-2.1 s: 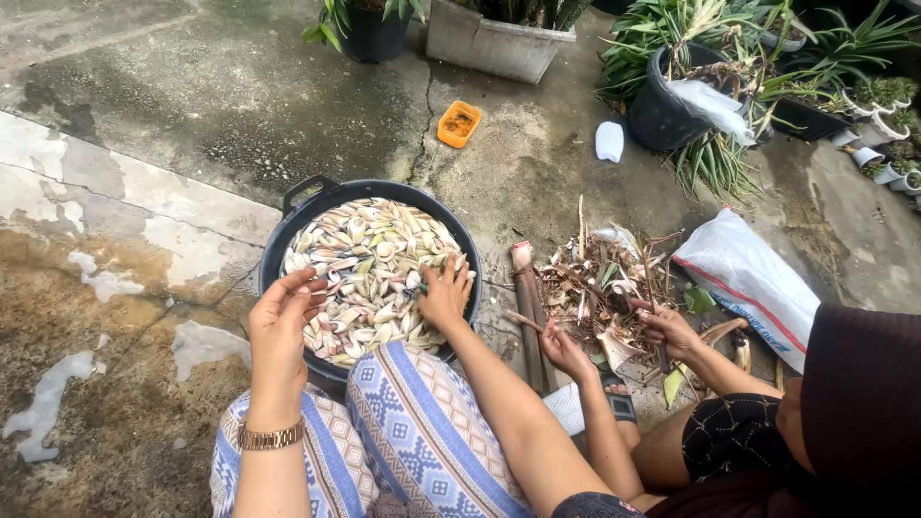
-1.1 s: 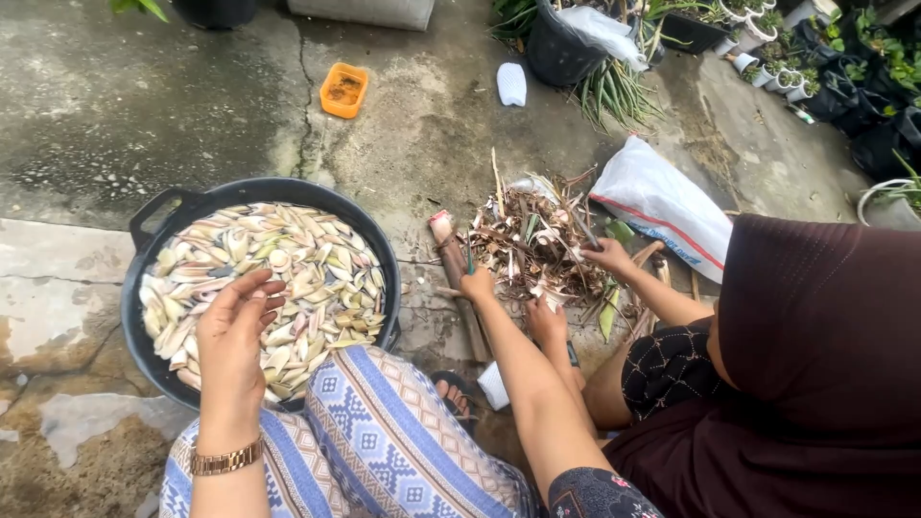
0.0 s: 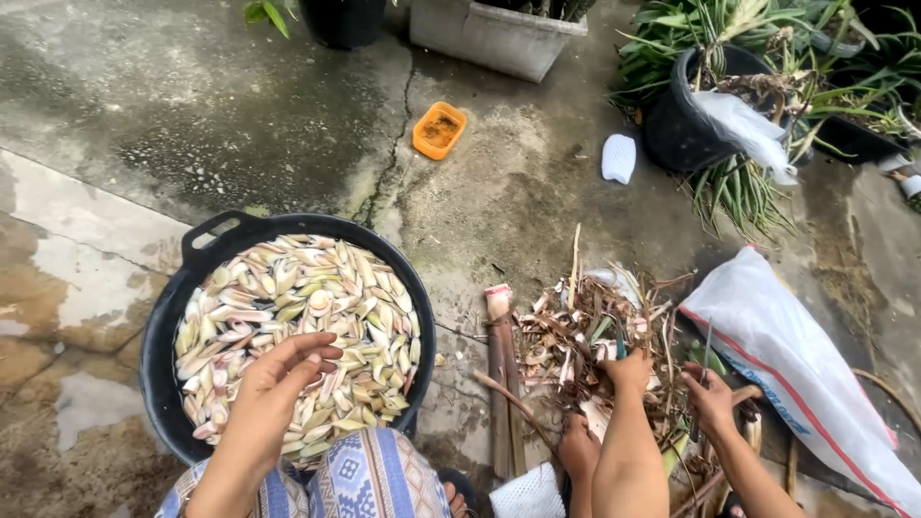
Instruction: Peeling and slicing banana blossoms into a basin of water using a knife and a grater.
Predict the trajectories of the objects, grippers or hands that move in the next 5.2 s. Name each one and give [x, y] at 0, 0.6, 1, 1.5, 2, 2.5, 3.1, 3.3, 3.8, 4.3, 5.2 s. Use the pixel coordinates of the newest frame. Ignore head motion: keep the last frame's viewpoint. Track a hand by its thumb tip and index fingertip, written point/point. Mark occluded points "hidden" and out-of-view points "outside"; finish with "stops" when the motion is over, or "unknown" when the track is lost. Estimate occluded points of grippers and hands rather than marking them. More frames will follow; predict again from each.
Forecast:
small knife with teal handle: [620, 345] [630, 347] [573, 317] outside [26, 506] [125, 415] outside outside [107, 460] [90, 506] outside
brown rooty bulb with white flesh: [612, 354] [621, 349] [534, 310] outside outside outside outside outside [84, 497] outside outside
left hand: [315, 362]/[332, 340] [320, 370]/[338, 347] [303, 375]/[316, 351] outside outside outside outside outside outside outside/[33, 486] outside
right hand: [597, 362]/[636, 350] [606, 355]/[651, 355] [536, 314]/[550, 306] outside outside/[17, 492] [117, 461]/[111, 439] outside/[7, 506] outside [106, 465]/[89, 453] [74, 504]/[54, 491] outside

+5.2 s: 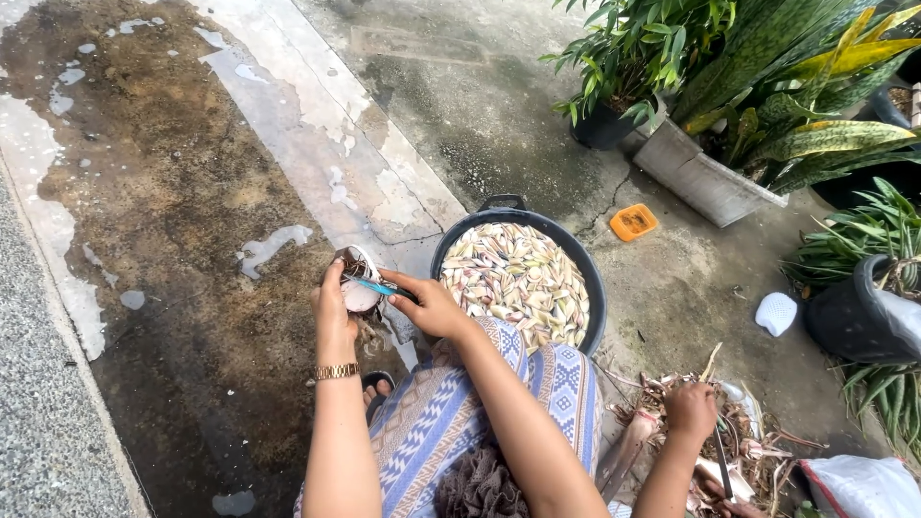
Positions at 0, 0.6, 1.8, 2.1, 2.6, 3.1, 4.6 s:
small knife with teal handle: [377, 286] [380, 290] [386, 289] [381, 285] [378, 288] [386, 293] [649, 390]
brown rooty bulb with white flesh: [358, 289] [363, 294] [362, 287] [360, 282] [361, 286] [366, 292] [419, 285]
left hand: [336, 262]/[348, 262] [345, 261]/[364, 265] [336, 260]/[347, 272] [334, 262]/[338, 262] [339, 266]/[345, 273] [347, 271]/[359, 274] [393, 260]/[417, 259]
right hand: [390, 301]/[380, 269] [393, 302]/[383, 272] [391, 299]/[383, 272] [389, 300]/[382, 277] [388, 299]/[384, 284] [394, 297]/[387, 284] [663, 351]/[663, 355]

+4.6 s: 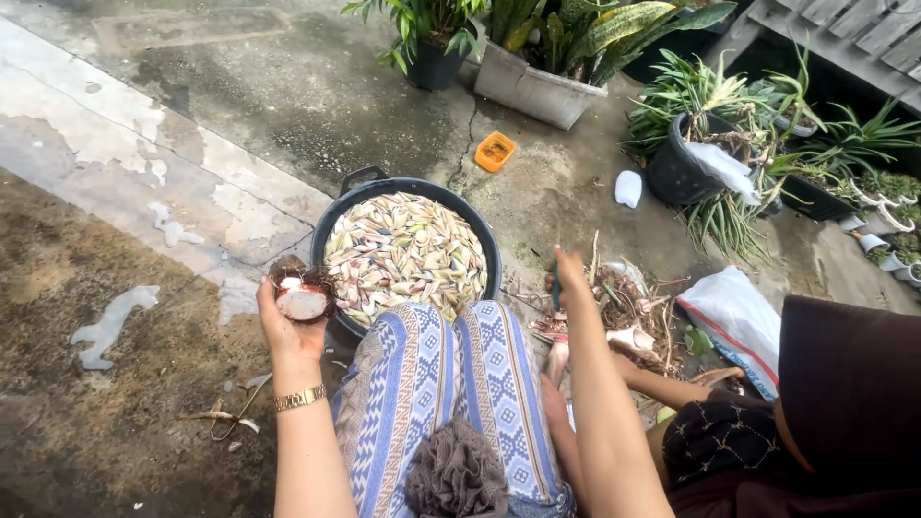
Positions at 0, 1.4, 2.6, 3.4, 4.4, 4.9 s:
small knife with teal handle: [555, 285] [240, 330] [232, 324] [245, 313] [271, 306] [293, 296]
brown rooty bulb with white flesh: [302, 294] [237, 323] [244, 325] [251, 324] [255, 322] [260, 332]
small brown and white peel chunk: hidden hidden hidden hidden [289, 294] [309, 276]
left hand: [259, 282]/[287, 268] [207, 324]/[220, 314] [209, 321]/[222, 314] [212, 320]/[227, 310] [227, 317]/[234, 293] [242, 319]/[252, 302]
right hand: [555, 248]/[557, 250] [266, 334]/[260, 315] [265, 333]/[237, 302] [275, 319]/[256, 282] [270, 304]/[251, 290] [301, 294]/[306, 300]

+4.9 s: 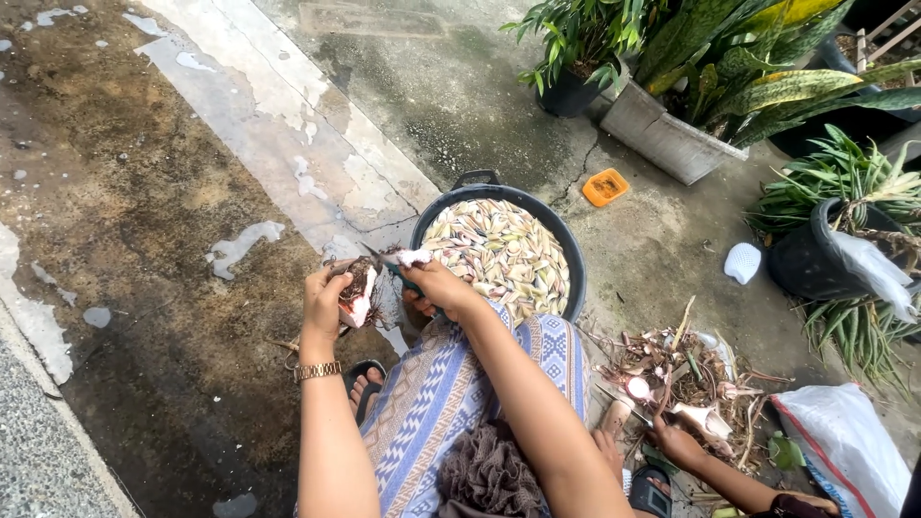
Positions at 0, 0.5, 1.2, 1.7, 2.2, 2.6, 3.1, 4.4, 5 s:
small knife with teal handle: [394, 270] [687, 317] [362, 280] [352, 286] [357, 287] [357, 285] [361, 287] stops
brown rooty bulb with white flesh: [357, 292] [339, 274] [348, 267] [341, 267] [346, 268] [340, 267] [341, 269] [352, 273] [348, 276]
left hand: [347, 276]/[359, 264] [299, 262]/[330, 251] [314, 262]/[336, 254] [313, 261]/[332, 255] [319, 259]/[338, 253] [314, 258]/[332, 252] [318, 258]/[329, 261] [331, 257]/[343, 257] [326, 265]/[339, 265]
right hand: [401, 271]/[403, 277] [710, 312]/[700, 304] [379, 292]/[384, 238] [369, 299]/[366, 254] [372, 297]/[368, 264] [368, 293]/[366, 262] [370, 291]/[363, 266] [383, 301]/[370, 258] [377, 298]/[362, 266]

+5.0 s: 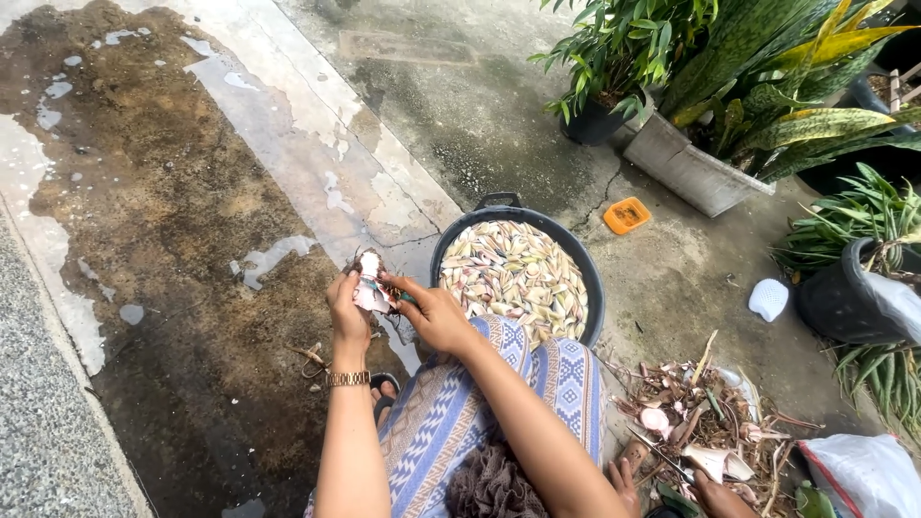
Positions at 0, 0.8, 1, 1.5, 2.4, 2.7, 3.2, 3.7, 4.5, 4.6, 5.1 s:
small knife with teal handle: [389, 289] [385, 283] [383, 277] [392, 277] [387, 266] [385, 266] [389, 275] [629, 272] [397, 277] [376, 289] [370, 301]
curved brown and white peel strip: hidden hidden hidden hidden hidden hidden [399, 287] [657, 262] hidden hidden hidden
left hand: [351, 271]/[364, 272] [353, 271]/[363, 271] [354, 271]/[370, 260] [349, 274]/[360, 271] [350, 274]/[363, 260] [356, 279]/[367, 264] [365, 286]/[368, 270] [350, 278]/[354, 276] stops
right hand: [399, 306]/[386, 274] [403, 304]/[395, 257] [405, 299]/[390, 259] [397, 291]/[388, 254] [391, 280]/[386, 246] [390, 278]/[386, 246] [407, 288]/[394, 262] [646, 258]/[629, 269] [415, 283]/[419, 242] [383, 302]/[392, 253] [386, 313]/[391, 269]

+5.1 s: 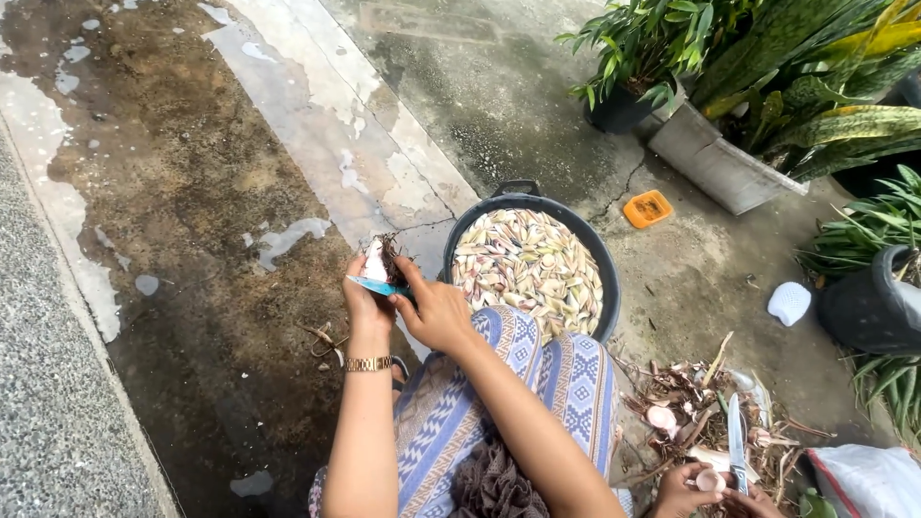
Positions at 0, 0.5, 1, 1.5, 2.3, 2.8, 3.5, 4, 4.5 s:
small knife with teal handle: [378, 286] [388, 271] [381, 286] [396, 288] [381, 298] [393, 279] [395, 285] [395, 283] [395, 277]
right hand: [394, 299]/[401, 256] [400, 287]/[404, 252] [398, 298]/[401, 259] [409, 302]/[409, 254] [398, 312]/[388, 277] [407, 291]/[394, 267] [406, 295]/[403, 251] stops

